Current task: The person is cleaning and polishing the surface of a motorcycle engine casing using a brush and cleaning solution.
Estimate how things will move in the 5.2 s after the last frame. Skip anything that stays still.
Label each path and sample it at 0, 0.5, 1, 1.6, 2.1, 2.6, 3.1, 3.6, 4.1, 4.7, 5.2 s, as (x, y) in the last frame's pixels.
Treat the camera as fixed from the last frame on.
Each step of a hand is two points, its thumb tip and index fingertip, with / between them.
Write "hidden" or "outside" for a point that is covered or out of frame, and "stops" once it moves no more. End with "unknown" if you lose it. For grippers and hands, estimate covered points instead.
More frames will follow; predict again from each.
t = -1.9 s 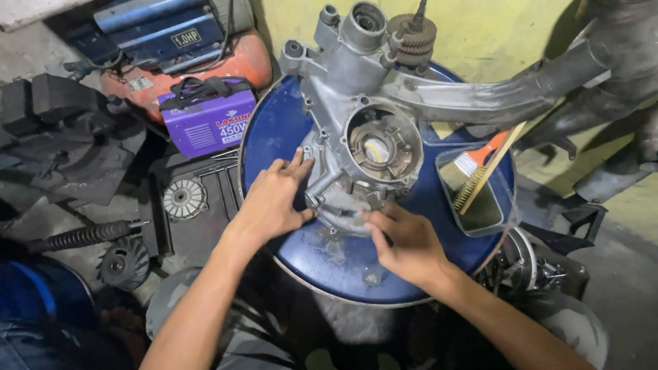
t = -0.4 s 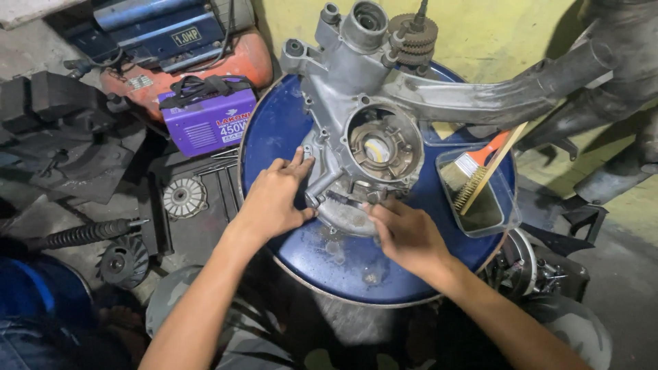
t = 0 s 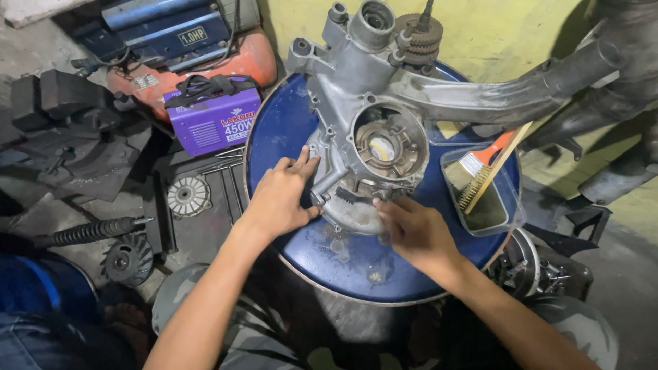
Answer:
small black toothbrush-style brush: (365, 199) (356, 216) (367, 204) (374, 216) (379, 219) (400, 219) (383, 213) (374, 224) (375, 209) (357, 203) (369, 197)
right hand: (383, 213)/(379, 216) (378, 231)/(370, 226) (391, 219)/(383, 220) (395, 225)/(390, 230) (402, 229)/(393, 233) (418, 219)/(413, 221) (402, 224)/(394, 229) (393, 235)/(388, 240) (395, 223)/(388, 223) (381, 224)/(369, 215) (388, 226)/(380, 212)

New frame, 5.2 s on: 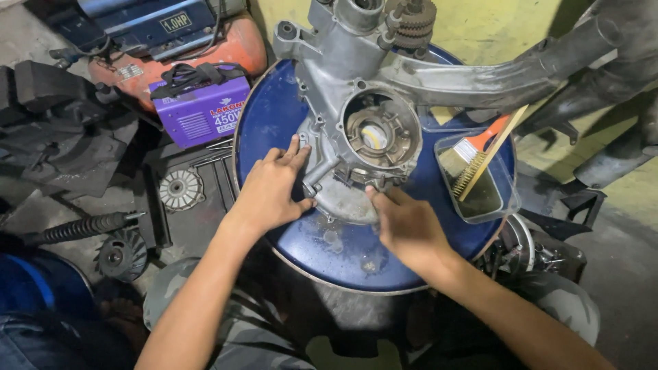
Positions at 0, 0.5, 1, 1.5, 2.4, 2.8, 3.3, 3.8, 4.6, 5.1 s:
small black toothbrush-style brush: (362, 187) (349, 209) (352, 203) (357, 212) (358, 200) (355, 201) (354, 188) (350, 187) (352, 195) (356, 197)
left hand: (313, 207)/(306, 148) (297, 205)/(306, 148) (304, 211)/(305, 147) (310, 209)/(307, 148) (311, 209)/(306, 148) (310, 208)/(306, 148) (311, 208)/(306, 149) (318, 194)/(310, 150) (316, 191)/(316, 173) (310, 191)/(308, 175)
right hand: (382, 215)/(374, 202) (378, 230)/(368, 226) (383, 224)/(367, 218) (381, 228)/(371, 228) (374, 213)/(373, 221) (369, 214)/(370, 224) (369, 204)/(370, 206) (375, 212)/(364, 203) (373, 216)/(368, 215) (376, 210)/(373, 216)

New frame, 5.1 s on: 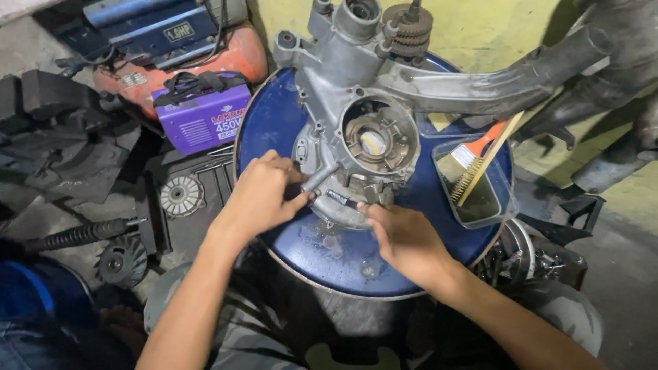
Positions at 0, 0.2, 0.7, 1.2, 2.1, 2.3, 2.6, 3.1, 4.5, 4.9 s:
small black toothbrush-style brush: (353, 203) (352, 206) (351, 202) (381, 218) (524, 197) (507, 193) (503, 189) (495, 180) stops
green-handled paintbrush: (440, 121) (440, 121) (440, 121) (440, 121) (440, 121) (440, 121) (440, 121) hidden (455, 143) (347, 154)
left hand: (307, 198)/(305, 183) (317, 211)/(313, 177) (323, 204)/(309, 179) (305, 203)/(304, 184) (315, 206)/(300, 187) (314, 207)/(299, 186) (309, 205)/(298, 189) (308, 206)/(298, 190) (334, 191)/(331, 150) (356, 162)/(348, 155)
right hand: (373, 216)/(369, 222) (370, 225)/(367, 226) (368, 224)/(367, 224) (388, 228)/(383, 227) (544, 206)/(504, 198) (510, 213)/(485, 192) (451, 163)/(440, 153) (419, 134)/(429, 126) (418, 151)/(424, 139) (338, 168)/(335, 130)

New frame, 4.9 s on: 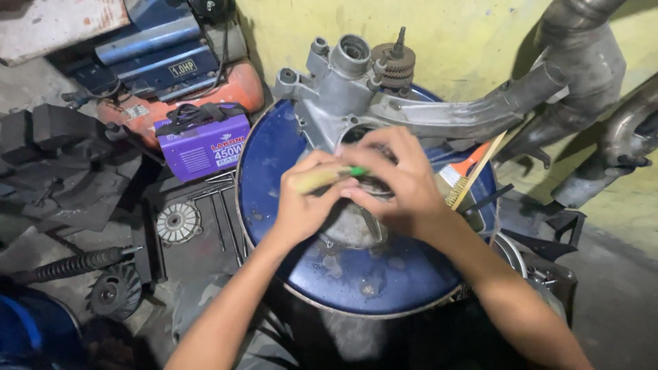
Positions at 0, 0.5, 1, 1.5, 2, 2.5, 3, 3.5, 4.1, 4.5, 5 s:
green-handled paintbrush: (352, 173) (350, 136) (360, 112) (368, 111) (339, 134) (316, 146) (295, 145) (328, 120) (316, 134) (306, 136) (299, 128)
left hand: (358, 180)/(351, 174) (349, 177)/(348, 158) (309, 207)/(307, 200) (310, 218)/(308, 200) (308, 222)/(308, 200) (308, 223)/(309, 201) (306, 222)/(300, 198) (308, 223)/(308, 200) (307, 224)/(307, 198) (304, 221)/(305, 201) (306, 221)/(304, 206)
right hand: (343, 185)/(341, 151) (386, 128)/(375, 124) (358, 135)/(358, 126) (374, 108)/(372, 114) (342, 143)/(345, 140) (315, 169)/(313, 161) (288, 165)/(284, 160) (325, 127)/(328, 122) (310, 141)/(320, 142) (297, 140)/(308, 138) (290, 135)/(298, 129)

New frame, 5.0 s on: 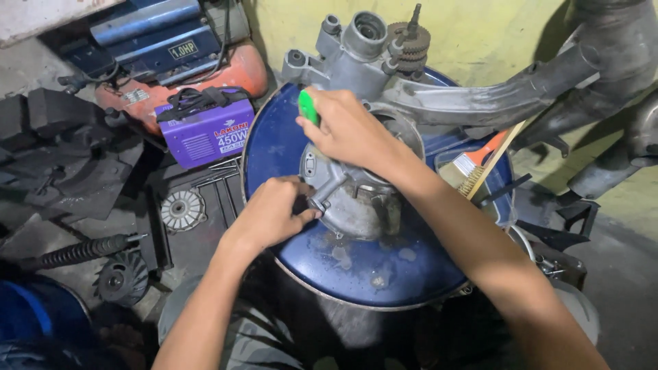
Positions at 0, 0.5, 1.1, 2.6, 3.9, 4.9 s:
green-handled paintbrush: (309, 115) (298, 107) (304, 116) (296, 119) (305, 127) (307, 142)
left hand: (315, 213)/(313, 198) (316, 213)/(313, 196) (316, 213)/(314, 195) (311, 221)/(307, 206) (305, 226)/(303, 218) (308, 233)/(302, 193)
right hand: (300, 123)/(308, 116) (290, 112)/(291, 103) (296, 126)/(299, 110) (289, 125)/(289, 108) (296, 136)/(297, 121) (295, 144)/(307, 140)

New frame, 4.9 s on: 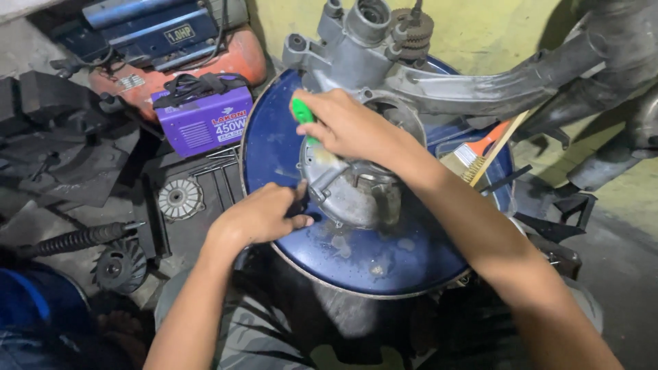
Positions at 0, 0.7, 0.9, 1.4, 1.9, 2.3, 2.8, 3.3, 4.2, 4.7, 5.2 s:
green-handled paintbrush: (309, 128) (343, 40) (327, 134) (297, 129) (306, 96) (368, 55) (357, 70) (362, 99) (512, 104) (518, 136) (437, 128)
left hand: (309, 221)/(303, 181) (310, 208)/(306, 188) (314, 212)/(305, 200) (308, 219)/(301, 203) (313, 209)/(300, 200) (314, 201)/(310, 183) (315, 202)/(311, 184) (316, 202)/(312, 187) (322, 201)/(313, 180) (325, 201)/(314, 187) (325, 199)/(315, 187)
right hand: (297, 130)/(310, 125) (340, 33)/(340, 34) (333, 141)/(330, 137) (312, 134)/(301, 127) (287, 101)/(314, 100) (365, 41)/(366, 53) (351, 61)/(353, 72) (365, 143)/(348, 115) (528, 95)/(526, 95) (517, 137)/(519, 131) (436, 144)/(427, 129)

